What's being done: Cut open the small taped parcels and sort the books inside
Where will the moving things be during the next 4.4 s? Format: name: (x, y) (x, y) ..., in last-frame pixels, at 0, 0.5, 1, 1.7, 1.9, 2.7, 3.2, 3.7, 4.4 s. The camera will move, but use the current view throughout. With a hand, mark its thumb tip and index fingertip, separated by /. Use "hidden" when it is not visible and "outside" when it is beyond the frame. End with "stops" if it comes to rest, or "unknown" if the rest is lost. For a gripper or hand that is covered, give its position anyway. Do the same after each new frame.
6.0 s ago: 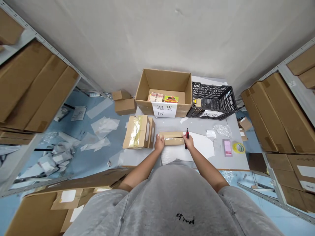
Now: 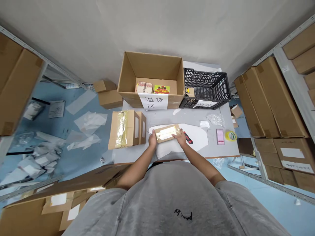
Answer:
small taped cardboard parcel: (167, 134) (160, 135) (167, 133) (168, 133) (168, 132) (169, 131) (169, 131) (169, 131) hidden
red and black utility knife: (188, 138) (188, 138) (188, 138) (185, 135) (189, 132) (166, 133) (167, 133) (175, 131) (188, 132)
left hand: (157, 130)/(157, 133) (149, 132)/(150, 134) (161, 130)/(156, 132) (164, 133)/(154, 131) (164, 131)/(155, 127) (160, 132)/(158, 132) stops
right hand: (172, 133)/(177, 128) (166, 141)/(168, 132) (177, 132)/(177, 131) (186, 138)/(186, 135) (187, 132)/(187, 131) (165, 133)/(165, 132) (166, 133)/(166, 132) (177, 133)/(175, 131) (190, 134)/(189, 133)

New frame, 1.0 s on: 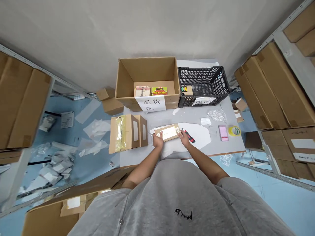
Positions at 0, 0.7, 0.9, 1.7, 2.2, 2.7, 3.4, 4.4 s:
red and black utility knife: (190, 137) (186, 134) (189, 130) (166, 134) (167, 133) (174, 131) (188, 131) (184, 135)
right hand: (177, 131)/(177, 130) (187, 137)/(187, 134) (188, 130)/(188, 129) (165, 133)/(166, 133) (167, 133)/(167, 132) (178, 132)/(175, 131) (191, 132)/(189, 131) (181, 132)/(183, 134)

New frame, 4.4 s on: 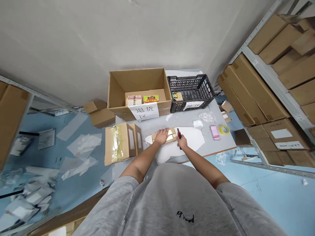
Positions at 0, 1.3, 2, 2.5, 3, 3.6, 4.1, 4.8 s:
red and black utility knife: (179, 138) (177, 140) (184, 138) (177, 127) (183, 137) (182, 139) (181, 132) (173, 130)
left hand: (169, 134)/(169, 128) (172, 133)/(173, 128) (173, 134)/(173, 127) (175, 141)/(171, 134) (176, 139)/(173, 135) (175, 139)/(172, 135) (165, 138)/(156, 134) (162, 133)/(154, 126)
right hand: (176, 136)/(178, 137) (176, 135)/(175, 138) (179, 132)/(181, 136) (173, 131)/(176, 130) (180, 134)/(180, 135) (180, 138)/(179, 138) (180, 132)/(180, 131) (170, 132)/(171, 129)

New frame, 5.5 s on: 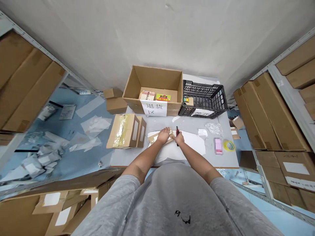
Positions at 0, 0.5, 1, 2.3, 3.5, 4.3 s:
red and black utility knife: (177, 135) (176, 139) (176, 139) (176, 142) (171, 143) (174, 145)
right hand: (171, 137)/(177, 133) (174, 136)/(173, 137) (174, 136)/(173, 137) (173, 137)/(173, 139) (172, 137)/(170, 139) (174, 138)/(173, 141)

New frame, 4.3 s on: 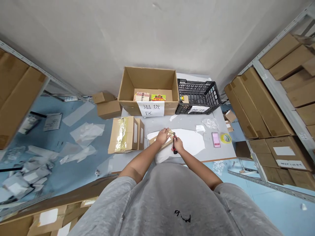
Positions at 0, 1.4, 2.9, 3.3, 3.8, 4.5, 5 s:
red and black utility knife: (174, 142) (179, 140) (177, 134) (182, 140) stops
left hand: (170, 134)/(169, 128) (172, 138)/(171, 137) (165, 143)/(161, 132) (157, 139)/(153, 132) (154, 140)/(152, 136) (156, 147)/(156, 135) (149, 141)/(148, 133)
right hand: (173, 136)/(173, 139) (177, 139)/(175, 136) (177, 135)/(175, 132) (173, 136)/(173, 133) (172, 139)/(171, 136) (169, 145)/(169, 133) (173, 139)/(172, 129)

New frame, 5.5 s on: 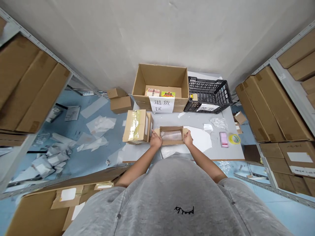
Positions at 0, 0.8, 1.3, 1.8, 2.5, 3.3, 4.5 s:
small taped cardboard parcel: (171, 136) (171, 136) (172, 138) (171, 136) (172, 135) (176, 130) (171, 132)
left hand: (160, 136)/(152, 130) (160, 136)/(160, 133) (160, 137)/(159, 130) (165, 136)/(163, 129) (169, 135)/(165, 126) (199, 137)/(201, 130) (172, 132)/(171, 125)
right hand: (184, 134)/(187, 130) (181, 135)/(186, 128) (182, 135)/(183, 131) (180, 137)/(181, 128) (181, 133)/(181, 126) (217, 145)/(224, 140) (178, 137)/(177, 129)

